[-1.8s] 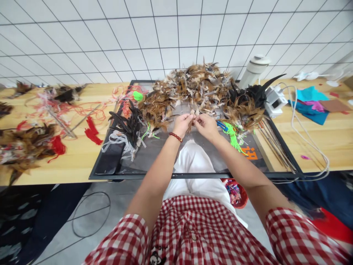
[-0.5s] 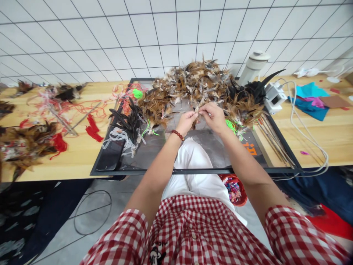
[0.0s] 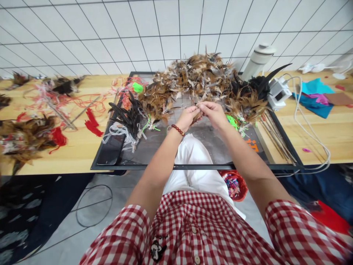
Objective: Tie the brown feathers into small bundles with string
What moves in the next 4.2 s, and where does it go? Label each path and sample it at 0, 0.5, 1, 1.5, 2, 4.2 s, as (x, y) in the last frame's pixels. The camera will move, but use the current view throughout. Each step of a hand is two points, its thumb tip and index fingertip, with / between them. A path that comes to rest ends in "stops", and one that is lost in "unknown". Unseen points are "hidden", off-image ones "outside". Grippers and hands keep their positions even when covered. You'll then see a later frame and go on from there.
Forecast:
small bunch of brown feathers: (197, 113) (197, 112) (199, 111) (198, 111) (209, 104) (200, 108)
left hand: (204, 108)/(201, 113) (206, 107)/(199, 116) (206, 108)/(201, 116) (206, 109)/(202, 117) (194, 106)/(192, 110) unknown
right hand: (200, 106)/(197, 107) (199, 106)/(198, 110) (201, 104)/(199, 105) (201, 105)/(198, 104) (221, 92)/(215, 95) (196, 109)/(197, 109)

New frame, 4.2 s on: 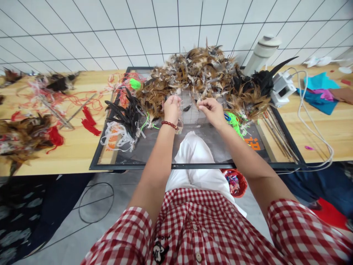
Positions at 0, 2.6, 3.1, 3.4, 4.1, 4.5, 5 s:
small bunch of brown feathers: (201, 105) (197, 106) (197, 110) (199, 110) (178, 103) stops
right hand: (197, 107)/(197, 106) (199, 99)/(197, 100) (197, 102)/(194, 103) (196, 100)/(199, 104) (204, 89)/(206, 100) (201, 95)/(201, 99) (212, 95)/(213, 99)

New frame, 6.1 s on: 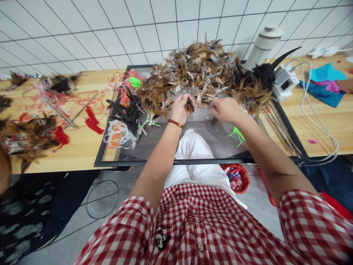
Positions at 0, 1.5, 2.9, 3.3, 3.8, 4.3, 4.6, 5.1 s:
left hand: (188, 89)/(189, 97) (195, 93)/(193, 102) (183, 89)/(185, 98) (186, 90)/(188, 99) (191, 91)/(194, 99) (193, 96)/(196, 101) (187, 95)/(190, 98) (199, 97)/(198, 104)
right hand: (213, 109)/(211, 109) (187, 94)/(189, 96) (192, 93)/(195, 93) (194, 90)/(195, 93) (195, 96)/(196, 100) (192, 106)/(199, 110) (196, 103)/(201, 109) (194, 107)/(198, 112)

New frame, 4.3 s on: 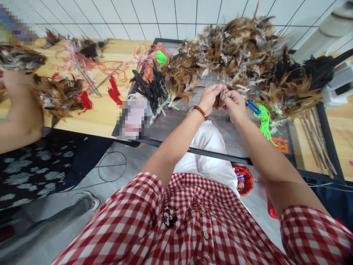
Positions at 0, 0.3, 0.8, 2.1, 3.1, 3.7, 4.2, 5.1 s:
small bunch of brown feathers: (220, 98) (214, 94) (221, 97) (232, 90) (220, 95) (220, 96) (230, 97) (226, 101)
left hand: (223, 82)/(225, 88) (216, 80)/(219, 84) (230, 85)/(226, 92) (233, 85)/(226, 94) (225, 82)/(223, 87) (228, 81)/(224, 89) (241, 94)/(233, 99) (234, 84)/(230, 94)
right hand: (220, 93)/(225, 100) (226, 90)/(228, 99) (223, 93)/(224, 102) (247, 79)/(243, 84) (227, 85)/(226, 96) (222, 91)/(225, 97) (236, 88)/(232, 94) (236, 88)/(227, 80)

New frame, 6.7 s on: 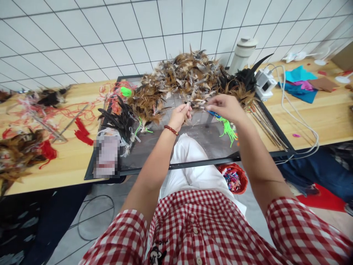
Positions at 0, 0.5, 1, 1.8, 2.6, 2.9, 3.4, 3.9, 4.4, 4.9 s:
piece of green string: hidden (229, 114) (192, 105) (192, 109) (190, 113) (187, 109) (181, 102) (190, 106) hidden hidden
left hand: (191, 103)/(190, 111) (183, 95)/(183, 104) (192, 102)/(189, 110) (187, 108)/(189, 113) (190, 110)/(190, 116) (200, 110)/(196, 120) (190, 99)/(190, 110) (193, 103)/(192, 112) (199, 111)/(196, 116) (199, 106)/(195, 116)
right hand: (205, 108)/(208, 107) (226, 107)/(228, 109) (193, 106)/(191, 106) (196, 109)/(194, 110) (190, 112)/(190, 114) (192, 105)/(193, 107) (189, 108)/(191, 110) (193, 103)/(193, 104) (189, 108)/(192, 106) (195, 106)/(191, 108)

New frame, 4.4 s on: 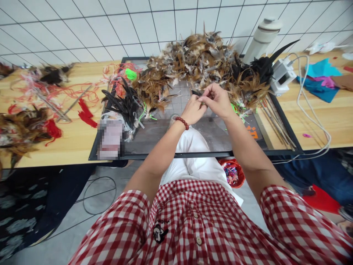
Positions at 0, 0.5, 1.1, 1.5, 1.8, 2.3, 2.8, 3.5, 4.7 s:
small bunch of brown feathers: (201, 103) (201, 99) (199, 101) (198, 99) (198, 99) (200, 99) (198, 96) (194, 99) (195, 105)
piece of green string: hidden hidden (205, 97) (200, 96) (198, 93) (200, 94) (198, 91) (200, 96) (196, 102)
left hand: (207, 100)/(204, 106) (209, 95)/(202, 106) (203, 96)/(200, 98) (200, 95)/(197, 96) (197, 91)/(199, 93) (197, 92)/(200, 92) (197, 85)/(192, 94) (198, 87)/(192, 96) (195, 102)/(196, 102)
right hand: (198, 96)/(200, 94) (203, 95)/(199, 97) (199, 100)/(197, 95) (198, 98)/(200, 101) (198, 92)/(198, 101) (201, 86)/(203, 94) (207, 86)/(204, 94) (203, 89)/(202, 94) (199, 104)/(197, 105)

